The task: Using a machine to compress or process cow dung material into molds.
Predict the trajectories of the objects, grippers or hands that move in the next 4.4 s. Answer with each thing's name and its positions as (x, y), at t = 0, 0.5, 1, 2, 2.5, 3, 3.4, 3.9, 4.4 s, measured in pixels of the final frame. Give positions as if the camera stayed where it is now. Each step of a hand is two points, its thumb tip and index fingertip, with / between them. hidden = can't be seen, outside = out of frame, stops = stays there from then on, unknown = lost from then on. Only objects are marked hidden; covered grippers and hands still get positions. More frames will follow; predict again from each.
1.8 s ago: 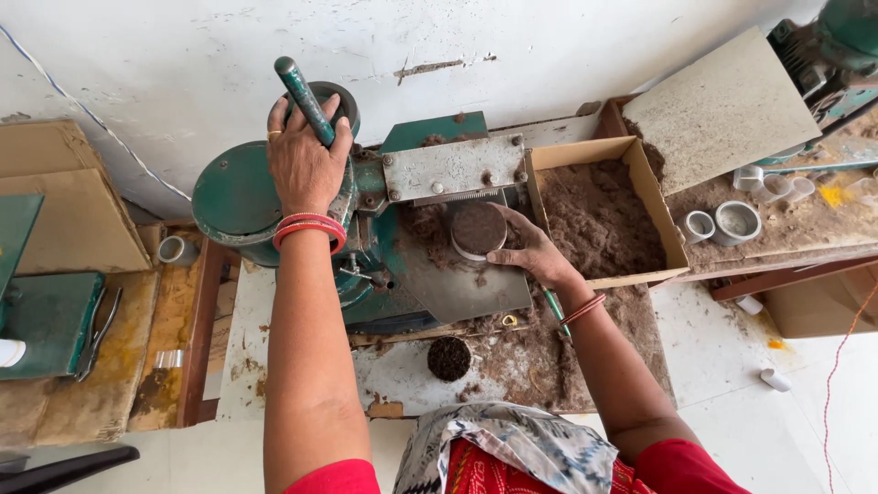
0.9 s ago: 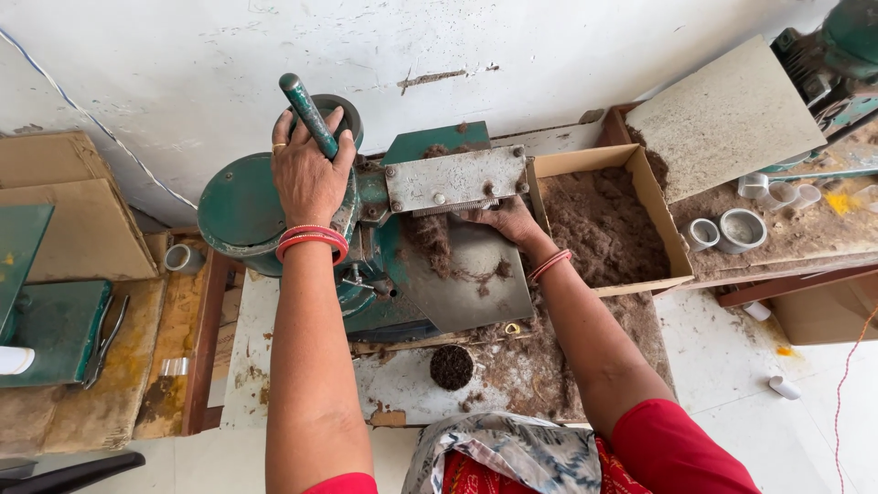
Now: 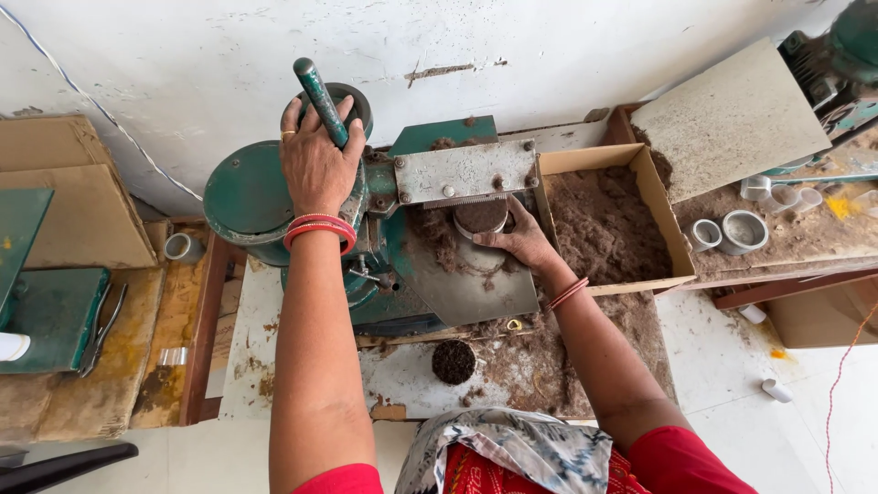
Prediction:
right hand: (478, 239)/(495, 191) (478, 209)/(488, 178) (487, 266)/(500, 207) (483, 240)/(504, 196) (481, 252)/(500, 200) (475, 215)/(484, 189) (488, 258)/(504, 205) (480, 247)/(500, 198) (478, 210)/(487, 182)

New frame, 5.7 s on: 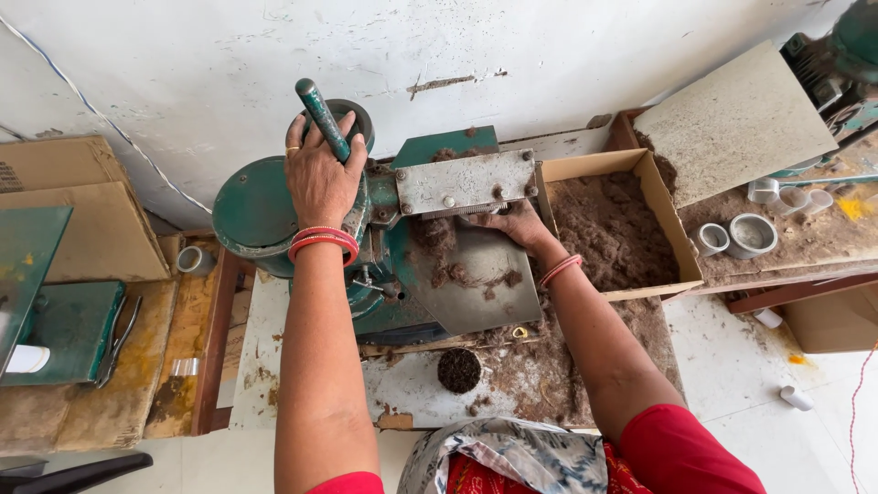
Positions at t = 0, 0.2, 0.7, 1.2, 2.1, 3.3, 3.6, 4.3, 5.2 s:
round metal mold filled with brown material: hidden (480, 218) (485, 237) (479, 215) (482, 232) (485, 239) (481, 226) (491, 247) (482, 215)
right hand: (479, 220)/(484, 199) (485, 230)/(494, 194) (485, 268)/(499, 210) (478, 227)/(486, 201) (483, 257)/(499, 208) (484, 270)/(497, 213) (482, 243)/(499, 198) (500, 278)/(501, 223) (483, 227)/(492, 198)

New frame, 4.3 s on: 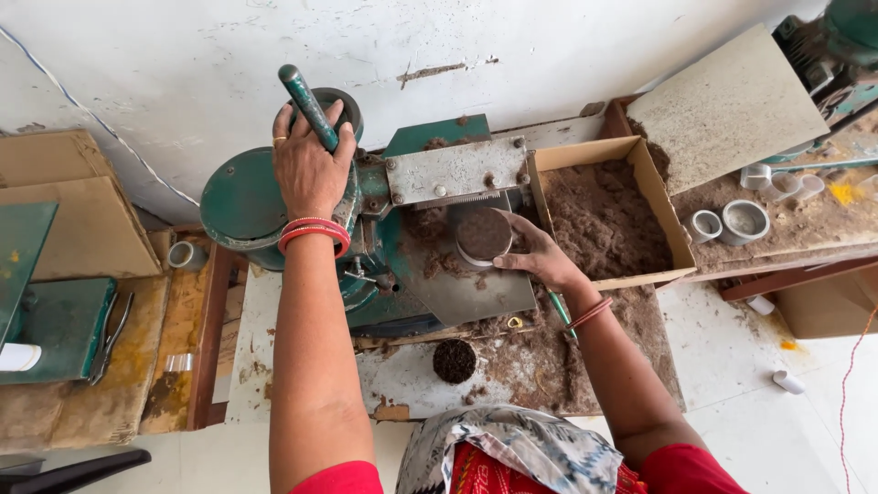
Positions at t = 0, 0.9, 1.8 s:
round metal mold filled with brown material: (483, 236) (475, 204) (475, 212)
right hand: (492, 266)/(493, 212) (476, 216)/(484, 187) (470, 226)/(485, 194)

